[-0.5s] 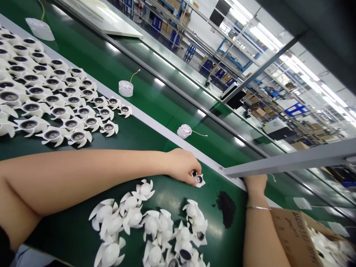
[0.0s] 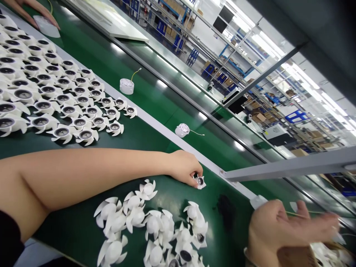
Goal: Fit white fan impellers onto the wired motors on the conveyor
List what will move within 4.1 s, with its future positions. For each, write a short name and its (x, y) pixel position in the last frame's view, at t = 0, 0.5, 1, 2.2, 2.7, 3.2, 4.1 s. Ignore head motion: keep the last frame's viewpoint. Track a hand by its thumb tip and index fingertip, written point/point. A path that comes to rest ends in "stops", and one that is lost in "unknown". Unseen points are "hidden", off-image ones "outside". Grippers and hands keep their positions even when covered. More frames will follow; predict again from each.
white motor with yellow wire: (258, 202) (212, 185) (206, 178) (205, 181) (203, 185) (202, 143) (202, 143)
white fan impeller: (192, 211) (192, 211) (192, 211) (192, 211) (192, 211) (195, 210) (198, 176)
left hand: (197, 187)/(198, 180) (197, 195)/(203, 176) (211, 185)/(205, 166) (209, 180)/(202, 172) (209, 178)/(201, 173) (195, 226)/(197, 212) (196, 184)/(204, 179)
right hand: (269, 200)/(330, 212) (223, 181)/(270, 172) (218, 180)/(225, 167) (207, 190)/(207, 186) (204, 191)/(204, 186) (222, 203)/(221, 207) (215, 199)/(215, 205)

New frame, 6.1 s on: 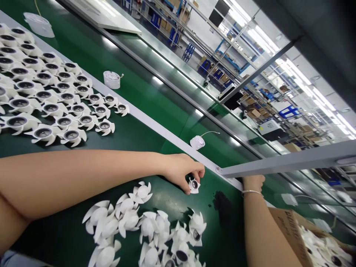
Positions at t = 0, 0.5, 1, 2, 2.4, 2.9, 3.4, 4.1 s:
white motor with yellow wire: hidden (257, 179) (259, 186) (197, 188) (198, 182) (206, 149) stops
white fan impeller: (197, 222) (197, 222) (197, 222) (197, 222) (197, 222) (198, 223) (198, 183) (191, 185)
left hand: (187, 194)/(199, 180) (189, 194)/(201, 179) (191, 205)/(208, 177) (198, 186)/(204, 179) (202, 180)/(204, 167) (187, 219)/(199, 247) (204, 192)/(200, 184) (186, 194)/(205, 181)
right hand: (246, 166)/(253, 166) (247, 176)/(262, 172) (226, 185)/(234, 173) (206, 196)/(198, 195) (206, 190)/(200, 183) (221, 198)/(219, 202) (214, 204)/(212, 212) (207, 195)/(206, 198)

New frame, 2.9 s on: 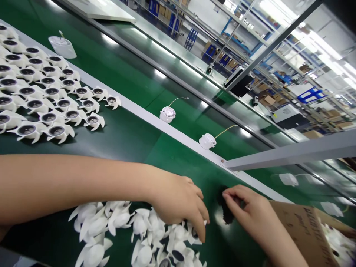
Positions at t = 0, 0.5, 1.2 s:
white fan impeller: (197, 220) (199, 177) (192, 180)
left hand: (184, 217)/(197, 248) (204, 188)/(200, 179) (184, 190)/(206, 175)
right hand: (225, 194)/(223, 198) (218, 200)/(216, 208) (208, 191)/(206, 194)

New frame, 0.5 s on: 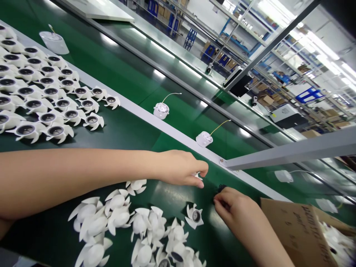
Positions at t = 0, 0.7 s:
white fan impeller: (198, 177) (191, 179)
left hand: (203, 187)/(199, 178) (184, 189)/(205, 174)
right hand: (217, 199)/(215, 207) (207, 190)/(206, 193)

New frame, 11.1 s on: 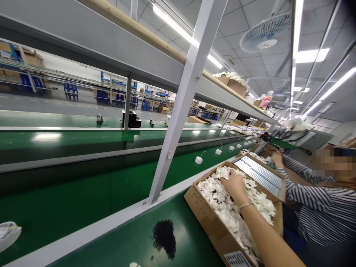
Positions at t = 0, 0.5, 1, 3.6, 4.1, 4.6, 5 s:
handful of white fan impellers: (225, 174) (239, 172) outside hidden hidden hidden hidden
handful of white fan impellers: hidden hidden hidden hidden hidden (208, 220) outside
right hand: (221, 176)/(230, 172) (232, 170)/(239, 169) outside/(128, 259) unknown

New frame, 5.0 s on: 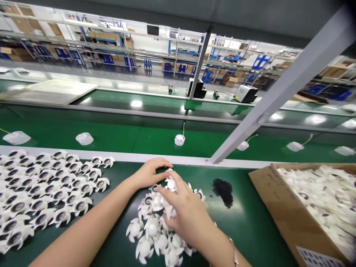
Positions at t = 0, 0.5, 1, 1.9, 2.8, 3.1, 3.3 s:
handful of white fan impellers: (170, 197) (176, 207) stops
left hand: (170, 173)/(174, 167) (164, 178)/(176, 178) (170, 169)/(173, 166) (173, 173)/(174, 170) stops
right hand: (171, 216)/(158, 191) (211, 197)/(212, 182) (211, 205)/(210, 188) (212, 184)/(213, 188) (175, 171)/(175, 174) (176, 176)/(175, 177) (172, 156)/(171, 155)

